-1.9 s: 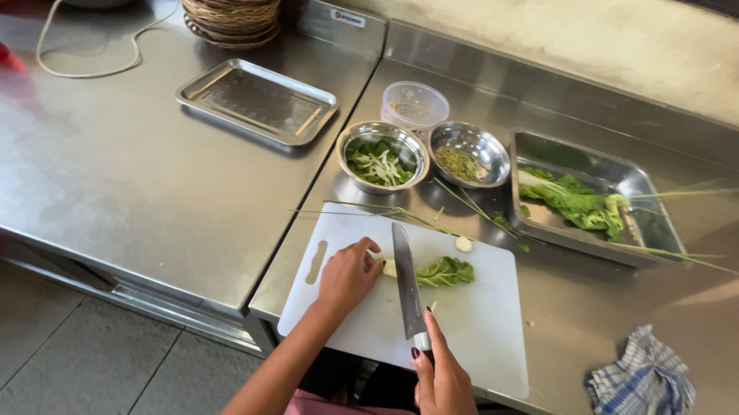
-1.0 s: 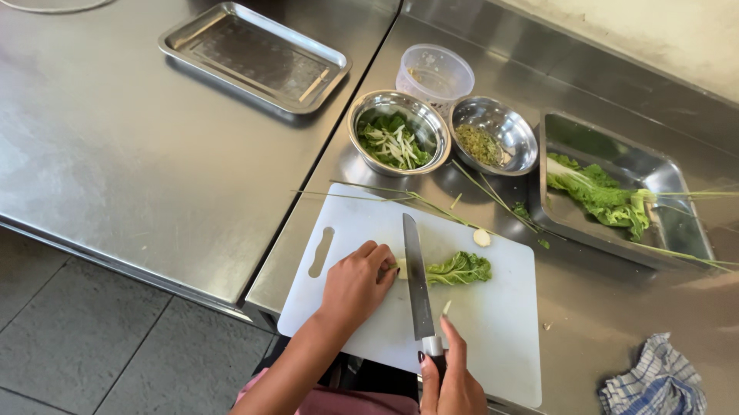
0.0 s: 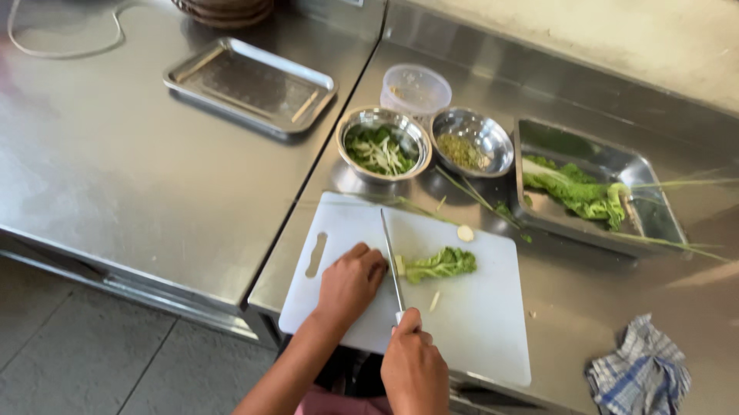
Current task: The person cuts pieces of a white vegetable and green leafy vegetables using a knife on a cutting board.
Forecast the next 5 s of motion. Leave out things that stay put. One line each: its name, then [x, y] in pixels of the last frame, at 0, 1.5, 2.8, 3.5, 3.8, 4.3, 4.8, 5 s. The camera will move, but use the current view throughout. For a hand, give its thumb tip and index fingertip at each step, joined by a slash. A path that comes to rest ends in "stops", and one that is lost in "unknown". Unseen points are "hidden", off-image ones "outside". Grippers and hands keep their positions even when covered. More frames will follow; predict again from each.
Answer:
kitchen knife with black handle: [396, 288] [473, 273] [431, 286] [419, 295] [419, 292] [417, 291] [451, 289] [459, 271]
pale green cabbage rib piece: hidden hidden hidden hidden hidden [402, 265] [407, 277] [415, 289]
left hand: [382, 270]/[379, 270] [394, 215]/[395, 210] [395, 289]/[406, 245] [392, 287]/[405, 256] [384, 289]/[404, 257] [384, 278]/[393, 264] [405, 285]/[398, 275] [409, 287]/[406, 280]
right hand: [394, 326]/[413, 331] [475, 303]/[458, 305] [432, 326]/[437, 324] [416, 352]/[434, 306] [415, 345]/[436, 300] [416, 346]/[436, 304] [451, 313]/[485, 276] [452, 300]/[487, 270]

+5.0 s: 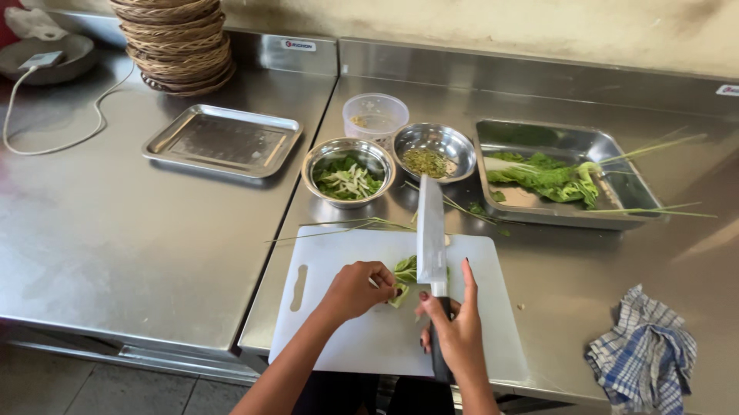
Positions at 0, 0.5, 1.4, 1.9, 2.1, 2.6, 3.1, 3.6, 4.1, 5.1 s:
kitchen knife with black handle: [433, 267] [452, 258] [459, 266] [424, 262] [414, 265] [404, 268] [388, 279] [392, 286] [406, 291] [390, 275]
pale green cabbage rib piece: [398, 294] [410, 297] [384, 277] [350, 277] [367, 272] [373, 273] [369, 266] [366, 264] stops
left hand: [392, 293]/[389, 288] [397, 294]/[400, 290] [369, 270]/[369, 271] [340, 285]/[345, 278] [364, 282]/[372, 263] [371, 281]/[372, 263] [365, 300]/[363, 270] [364, 293]/[363, 268] [364, 289]/[361, 261] [361, 288]/[364, 263]
right hand: [430, 297]/[462, 261] [424, 306]/[469, 262] [427, 306]/[468, 271] [407, 304]/[430, 273] [400, 307]/[424, 274] [396, 308]/[420, 265] [402, 322]/[401, 271] [407, 336]/[409, 285] [421, 339]/[428, 301] [396, 324]/[404, 274]

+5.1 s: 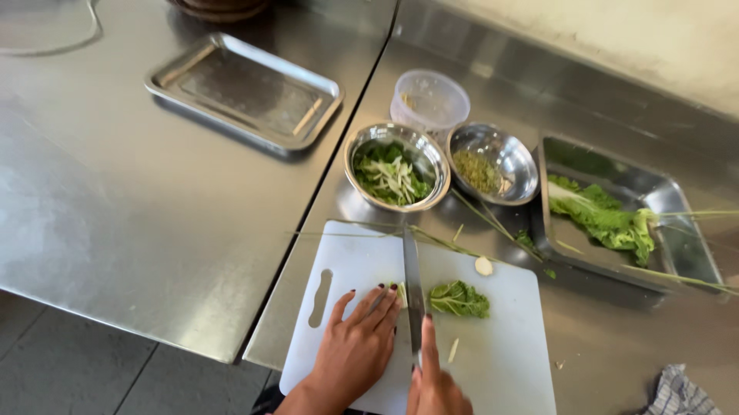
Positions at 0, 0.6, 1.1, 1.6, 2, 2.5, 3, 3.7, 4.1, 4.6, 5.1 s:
kitchen knife with black handle: [416, 309] [497, 334] [513, 363] [534, 372] [545, 357] [483, 311] [517, 308] [524, 321] [518, 327] [489, 319] [496, 295]
green cabbage leaf: [458, 300] [458, 300] [458, 300] [458, 300] [458, 300] [458, 300] [458, 300] [462, 300] [448, 299] [429, 311] [442, 317]
pale green cabbage rib piece: [401, 295] [393, 314] [452, 299] [500, 316] [494, 309] [420, 220] hidden hidden hidden hidden hidden
left hand: [388, 329]/[396, 299] [397, 331]/[402, 301] [447, 295]/[451, 281] [494, 305]/[494, 301] [486, 301]/[490, 297] [420, 216]/[421, 215] [432, 249]/[437, 237] [443, 302]/[463, 280] [422, 302]/[427, 284] [418, 312]/[413, 302] [420, 310]/[428, 284]
right hand: [415, 369]/[434, 313] [496, 374]/[519, 330] [527, 402]/[531, 347] [546, 397]/[556, 358] [551, 386]/[569, 347] [476, 351]/[506, 321] [503, 345]/[535, 316] [509, 358]/[535, 322] [508, 359]/[533, 322] [466, 357]/[519, 315] [457, 335]/[509, 298]

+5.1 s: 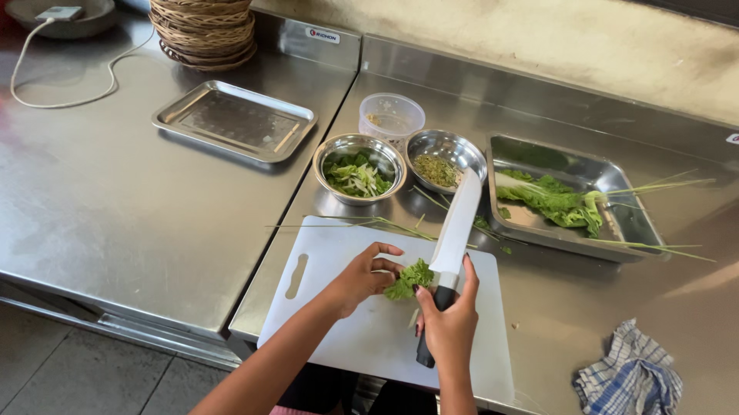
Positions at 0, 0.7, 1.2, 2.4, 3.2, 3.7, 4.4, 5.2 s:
kitchen knife with black handle: [450, 256] [441, 270] [397, 294] [399, 290] [463, 311] [445, 285] [382, 290] [391, 285]
green cabbage leaf: [409, 279] [389, 271] [382, 276] [411, 277] stops
small cut green leaf pieces: hidden hidden hidden [361, 283] [356, 286] [401, 259] [362, 273] [369, 268]
left hand: [393, 279]/[399, 258] [377, 274]/[379, 254] [366, 298]/[364, 258] [362, 329]/[348, 273] [393, 266]/[391, 250] [396, 263]/[385, 258] [354, 280]/[347, 272] [364, 302]/[358, 263]
right hand: [420, 291]/[462, 258] [417, 306]/[463, 263] [398, 342]/[411, 295] [402, 331]/[416, 290] [458, 349]/[488, 301] [446, 321]/[467, 274] [389, 338]/[396, 287] [405, 334]/[418, 311]

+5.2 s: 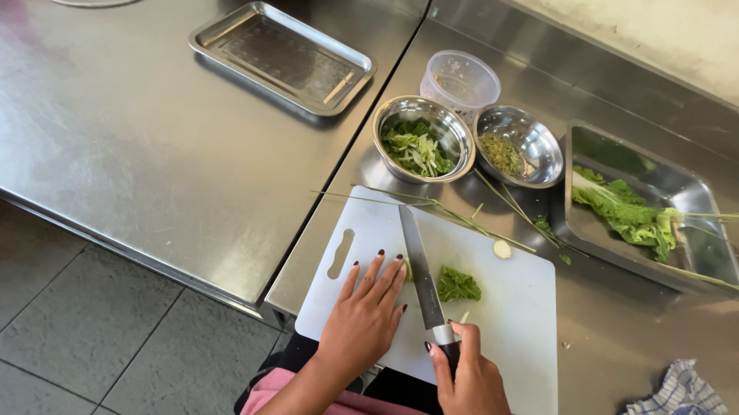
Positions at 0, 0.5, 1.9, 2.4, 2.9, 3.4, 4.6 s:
kitchen knife with black handle: [426, 290] [426, 289] [409, 306] [405, 303] [501, 274] [504, 272] [512, 274]
small cut green leaf pieces: [408, 271] [408, 268] [396, 274] [389, 270] [419, 272] [418, 274] hidden
left hand: [399, 310]/[399, 266] [403, 310]/[399, 269] [382, 319]/[385, 276] [379, 312]/[378, 277] [409, 280]/[411, 268] [421, 284]/[430, 269] [436, 277]/[430, 270]
right hand: [436, 349]/[452, 325] [433, 350]/[455, 343] [407, 359]/[421, 311] [406, 365]/[419, 316] [498, 303]/[529, 264] [500, 305]/[520, 279] [504, 305]/[523, 281]

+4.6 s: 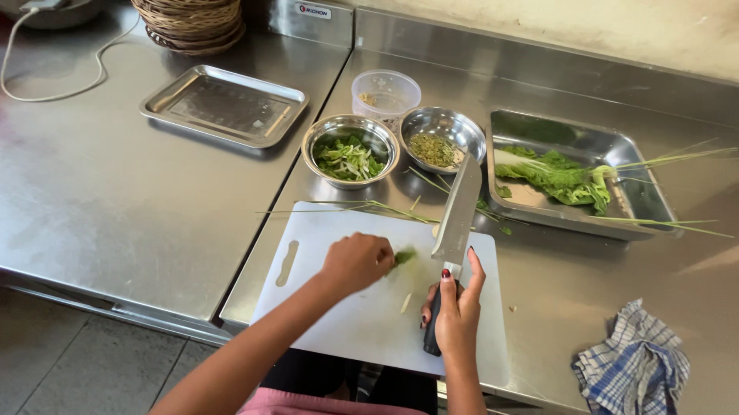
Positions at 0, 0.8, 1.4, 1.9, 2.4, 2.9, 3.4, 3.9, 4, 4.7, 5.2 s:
kitchen knife with black handle: [451, 244] [452, 245] [451, 248] [453, 246] [442, 259] [405, 281] [405, 283] [410, 277] [406, 277] [404, 284] [402, 264]
green cabbage leaf: [401, 258] [382, 250] [382, 250] [416, 239] [393, 269] [387, 262] [390, 258] [381, 264] [380, 265] [390, 260] [391, 262]
thin white vegetable sliver: [405, 303] [411, 294] [365, 166] hidden hidden hidden hidden hidden hidden hidden hidden
left hand: [390, 263]/[385, 258] [408, 290]/[399, 285] [364, 184]/[359, 174] [413, 242]/[401, 228] [379, 258]/[373, 242] [381, 267]/[369, 265] [383, 264]/[370, 264] [369, 267]/[367, 248] [368, 263]/[369, 252] [382, 276]/[384, 262] [374, 281]/[385, 264]
right hand: [448, 274]/[465, 250] [448, 273]/[466, 250] [441, 275]/[463, 252] [442, 276]/[464, 254] [438, 284]/[459, 254] [403, 325]/[420, 283] [401, 340]/[419, 293] [408, 333]/[425, 283] [404, 334]/[421, 283] [401, 337]/[423, 286] [399, 318]/[417, 272]

